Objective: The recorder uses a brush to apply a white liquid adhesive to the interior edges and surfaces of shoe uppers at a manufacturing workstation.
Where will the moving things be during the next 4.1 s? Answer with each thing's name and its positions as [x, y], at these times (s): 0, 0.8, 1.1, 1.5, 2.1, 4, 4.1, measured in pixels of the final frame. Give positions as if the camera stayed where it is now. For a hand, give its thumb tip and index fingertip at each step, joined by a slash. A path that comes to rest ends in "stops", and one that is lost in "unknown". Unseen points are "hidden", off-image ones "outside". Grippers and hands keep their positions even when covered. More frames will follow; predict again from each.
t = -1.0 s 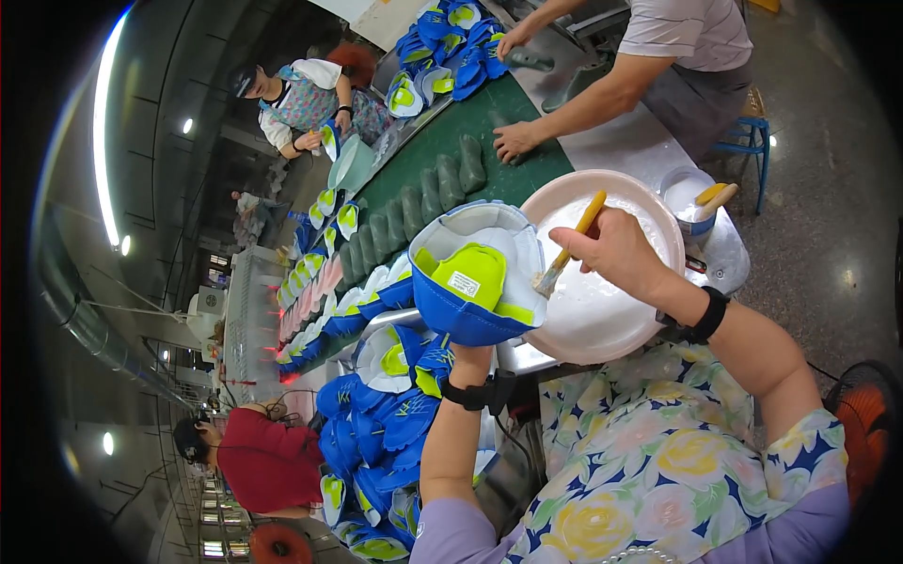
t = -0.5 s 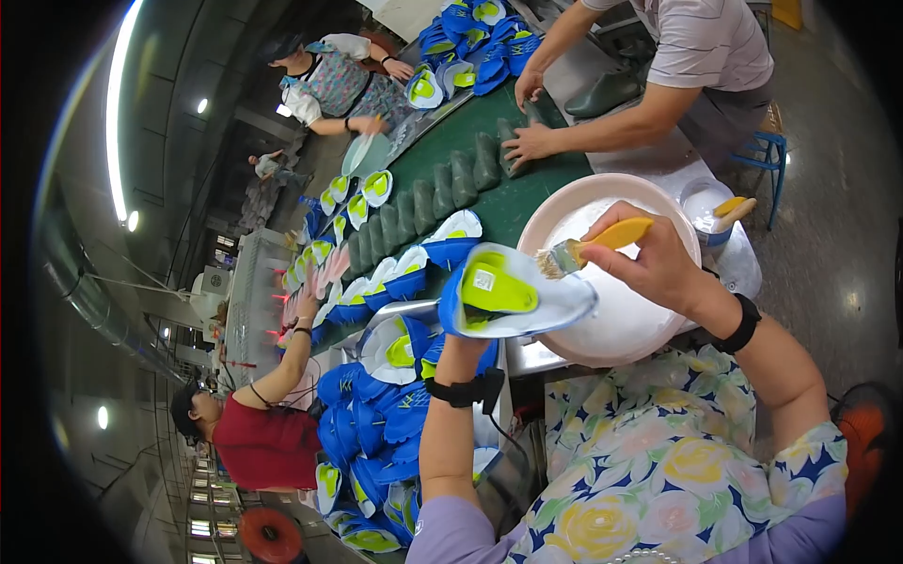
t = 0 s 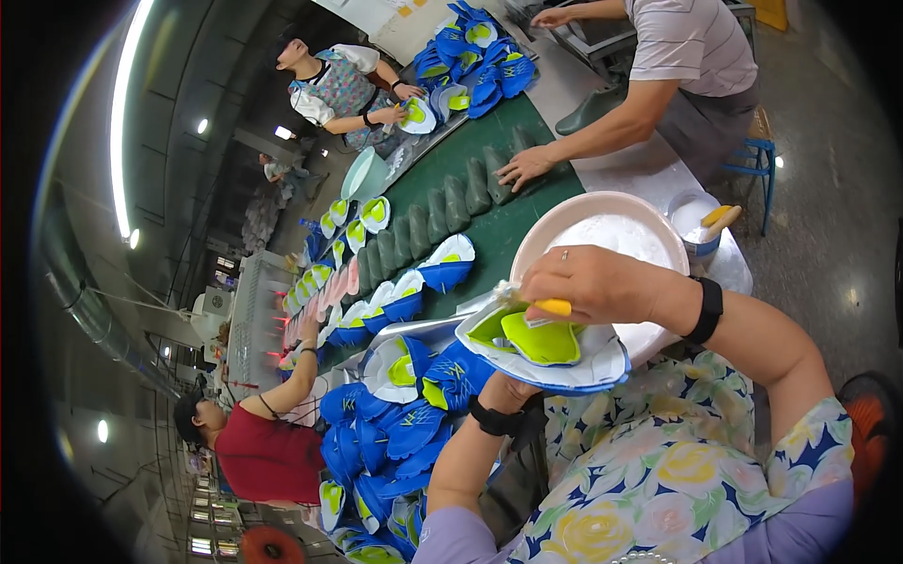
yellow-handled glue brush: [536, 302] [569, 288] [544, 257] [610, 253] [658, 277] [592, 237] [594, 240]
blue shoe upper with lime tongue: [543, 345] [524, 332] [534, 334] [472, 277] [461, 253] stops
blue shoe upper with lime tongue: [459, 376] [459, 376] [459, 376] [459, 376] [459, 376] [500, 287] [499, 287]
left hand: [504, 306]/[538, 292] [488, 303]/[507, 282] [504, 298]/[521, 282] [451, 285]/[461, 273] [454, 300]/[452, 276] [451, 282]/[465, 250] [451, 283]/[464, 251]
right hand: [539, 317]/[540, 301] [575, 299]/[570, 285] [541, 274]/[549, 251] [600, 254]/[620, 253] [659, 275]/[661, 270] [578, 232]/[599, 242] [578, 235]/[599, 247]

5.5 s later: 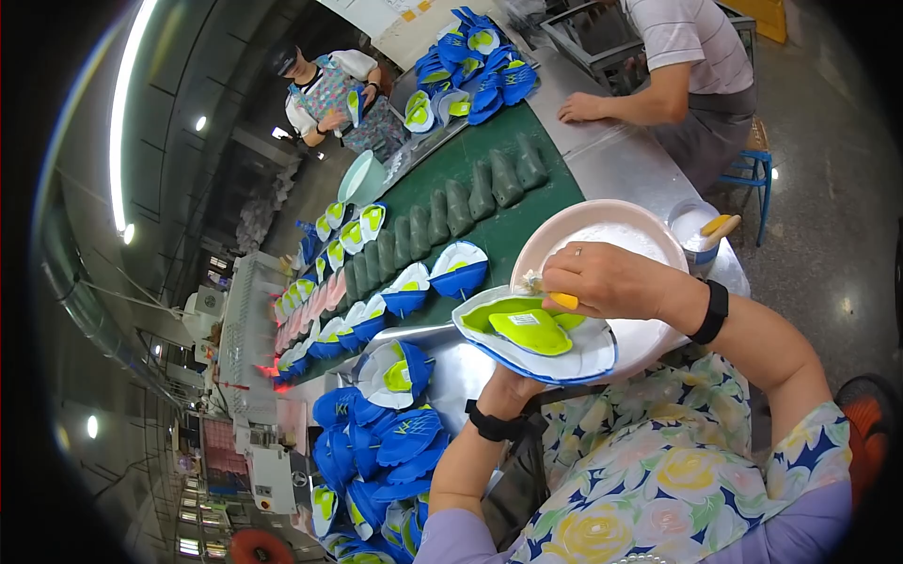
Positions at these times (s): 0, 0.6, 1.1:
yellow-handled glue brush: [550, 293] [555, 277] [582, 264]
left hand: [513, 311]/[552, 300] [513, 305]/[545, 294] [492, 310]/[515, 298]
right hand: [556, 307]/[556, 290] [554, 292]/[561, 274] [582, 284]/[586, 268]

